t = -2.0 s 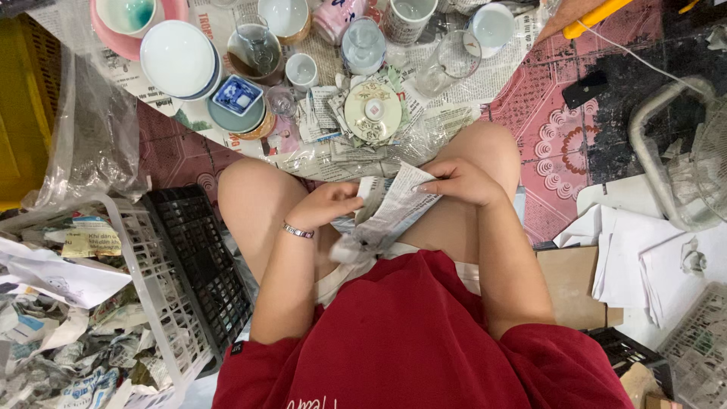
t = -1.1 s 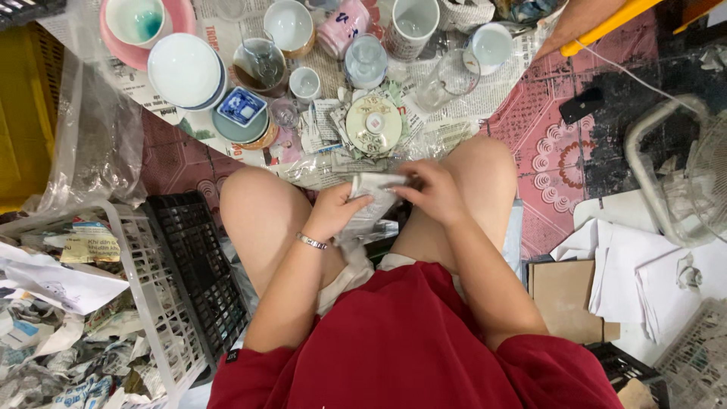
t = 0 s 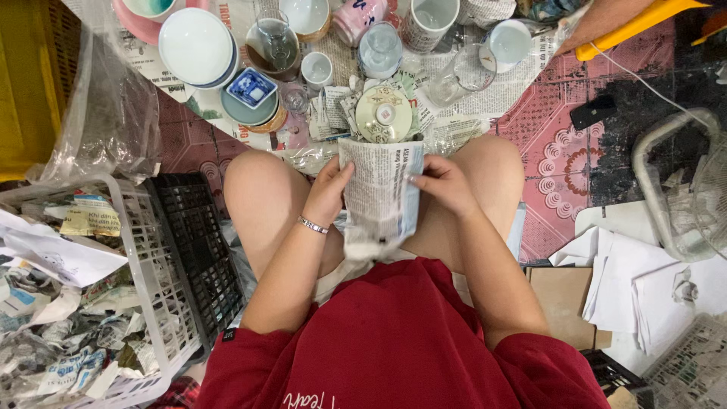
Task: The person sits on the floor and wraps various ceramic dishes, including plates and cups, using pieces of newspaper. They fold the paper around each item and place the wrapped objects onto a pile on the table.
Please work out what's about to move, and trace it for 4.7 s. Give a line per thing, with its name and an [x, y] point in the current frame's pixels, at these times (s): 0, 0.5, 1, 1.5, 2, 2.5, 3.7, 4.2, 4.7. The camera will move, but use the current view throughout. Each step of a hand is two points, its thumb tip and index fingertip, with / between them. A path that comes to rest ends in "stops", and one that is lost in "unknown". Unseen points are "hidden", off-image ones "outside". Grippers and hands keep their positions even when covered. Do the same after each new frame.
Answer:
newspaper sheet with pale blue band: [381, 193] [389, 164] [383, 168] [383, 183] [388, 180] [383, 165] [392, 166] [415, 156] [392, 180]
left hand: [350, 166]/[359, 157] [362, 170]/[366, 165] [355, 170]/[356, 164] [359, 174]/[359, 148] [370, 189]/[361, 142] [362, 175]/[340, 126] [370, 183]/[360, 151] [374, 194]/[378, 170] [377, 190]/[380, 184]
right hand: [412, 180]/[412, 174] [422, 183]/[420, 166] [414, 178]/[409, 167] [429, 170]/[428, 174] [428, 170]/[428, 177] [417, 174]/[414, 138] [404, 198]/[402, 173] [421, 172]/[437, 137] [407, 173]/[403, 167]

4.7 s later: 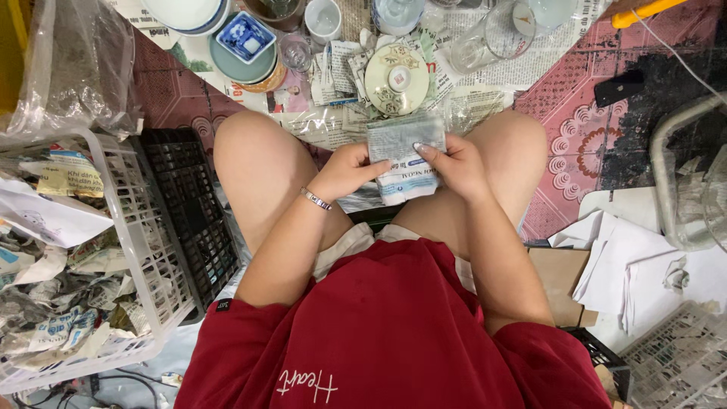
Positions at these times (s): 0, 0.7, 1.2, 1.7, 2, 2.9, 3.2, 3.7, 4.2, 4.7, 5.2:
newspaper sheet with pale blue band: [406, 157] [410, 169] [399, 160] [406, 148] [410, 145] [409, 176] [416, 180] [389, 136] [357, 74] [373, 75] [374, 84]
pale green floral ceramic lid: [398, 78] [398, 78] [398, 78] [398, 78] [398, 78] [398, 78] [398, 78] [398, 78] [406, 81] [423, 70] [411, 85]
left hand: [389, 166]/[393, 160] [389, 167]/[397, 150] [371, 157]/[391, 144] [382, 165]/[391, 150] [390, 167]/[383, 168] [403, 175]/[389, 171] [401, 173]/[384, 176] [360, 135]/[367, 139] [343, 91]/[363, 108] [360, 97]/[372, 116] [381, 103]/[373, 125]
right hand: [423, 151]/[419, 144] [423, 167]/[417, 149] [434, 158]/[425, 145] [422, 173]/[418, 134] [431, 155]/[429, 142] [415, 165]/[414, 155] [424, 156]/[424, 146] [423, 103]/[443, 69] [396, 101]/[417, 85] [426, 87]/[431, 89] [402, 98]/[423, 95]

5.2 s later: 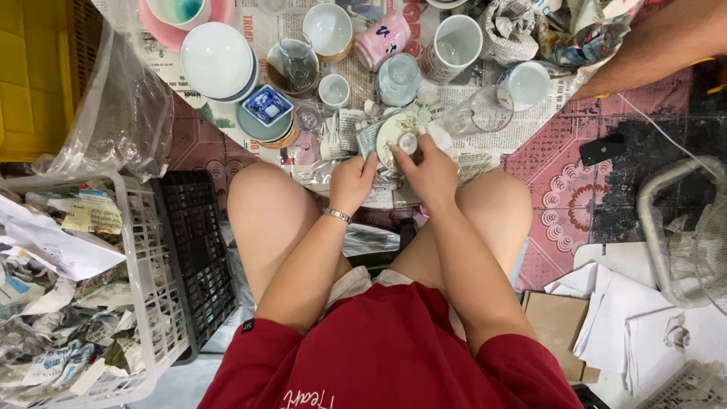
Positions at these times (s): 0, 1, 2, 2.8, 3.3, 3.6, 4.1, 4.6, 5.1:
newspaper piece with blue stripe and red print: hidden hidden outside outside outside outside [450, 185] [405, 270] [405, 258]
left hand: [377, 154]/[370, 173] [375, 197]/[355, 207] [378, 206]/[351, 216] [377, 203]/[350, 219] [376, 206]/[350, 217] [375, 206]/[350, 214] [376, 239]/[368, 199] [394, 261]/[393, 229] [395, 258]/[393, 222]
right hand: [395, 151]/[415, 147] [382, 210]/[386, 207] outside outside outside outside [475, 170]/[482, 142] [391, 239]/[393, 219] [413, 236]/[412, 209]

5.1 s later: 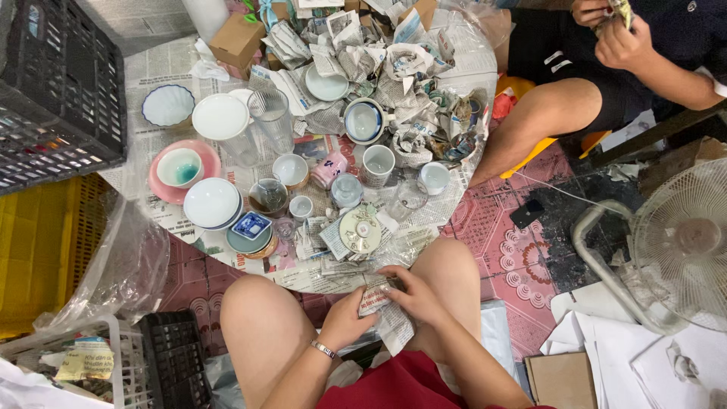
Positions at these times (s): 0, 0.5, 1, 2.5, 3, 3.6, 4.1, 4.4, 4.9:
newspaper piece with blue stripe and red print: [386, 315] [383, 301] [397, 296] [350, 295] [366, 279] [325, 257] [341, 260] stops
small clear glass: hidden hidden hidden hidden hidden [388, 237] [379, 157] stops
left hand: [377, 317]/[369, 287] [371, 309]/[366, 278] [366, 310]/[371, 286] [378, 309]/[371, 287] [369, 301]/[365, 283] [342, 281]/[344, 262] [350, 287]/[354, 271] stops
right hand: [388, 294]/[380, 272] [390, 292]/[383, 289] [421, 276]/[410, 268] [369, 293]/[354, 264] [375, 283]/[365, 253] [396, 231]/[397, 206] [379, 155]/[381, 136] [373, 167]/[375, 144] [376, 173]/[374, 154]

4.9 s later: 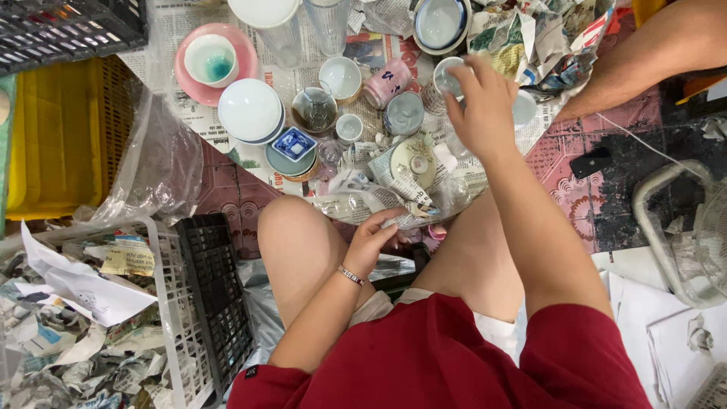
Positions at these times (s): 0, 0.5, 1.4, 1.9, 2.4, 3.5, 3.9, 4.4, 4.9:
newspaper piece with blue stripe and red print: [386, 194] [409, 221] [404, 225] [405, 220] [361, 247] [393, 210] [381, 209] [402, 239] [417, 210]
left hand: [394, 227]/[402, 211] [385, 242]/[406, 212] [376, 216]/[364, 189] [382, 214]/[359, 185] [351, 209]/[366, 189] [382, 216]/[380, 210] [362, 206]/[358, 194] [396, 227]/[387, 193] [401, 230]/[401, 223]
right hand: [448, 98]/[452, 72] [434, 217]/[428, 188] [447, 234]/[445, 236] [448, 221]/[444, 223] [434, 221]/[430, 196] [415, 217]/[427, 212] [417, 218]/[425, 206] [416, 230]/[409, 210] [431, 207]/[441, 186]

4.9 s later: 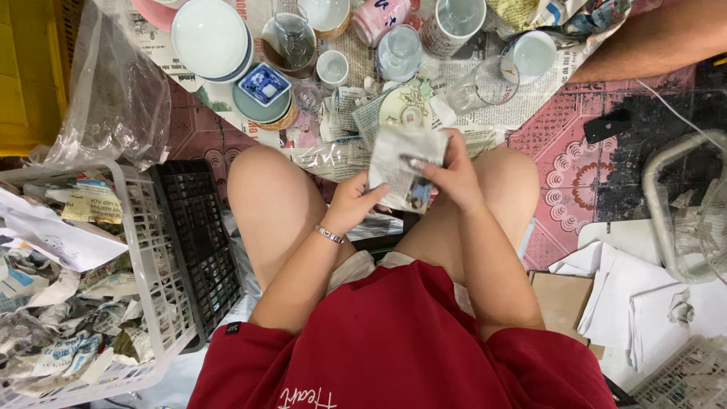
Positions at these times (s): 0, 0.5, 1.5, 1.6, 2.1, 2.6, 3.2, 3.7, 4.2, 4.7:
newspaper piece with blue stripe and red print: [404, 168] [395, 158] [387, 164] [387, 166] [390, 186] [404, 186] [399, 171] [394, 184] [388, 169] [386, 110]
left hand: [385, 189]/[386, 181] [378, 184]/[380, 177] [372, 174]/[370, 162] [375, 175]/[374, 162] [384, 183]/[380, 170] [393, 190]/[383, 196] [384, 180]/[389, 186] [372, 174]/[386, 183] [376, 172]/[382, 171] [373, 121]/[383, 122]
right hand: [420, 166]/[434, 143] [413, 173]/[408, 162] [411, 170]/[408, 136] [409, 170]/[410, 139] [405, 180]/[398, 163] [414, 166]/[412, 158] [409, 174]/[406, 162] [411, 181]/[396, 172] [415, 169]/[408, 144] [422, 128]/[431, 99]

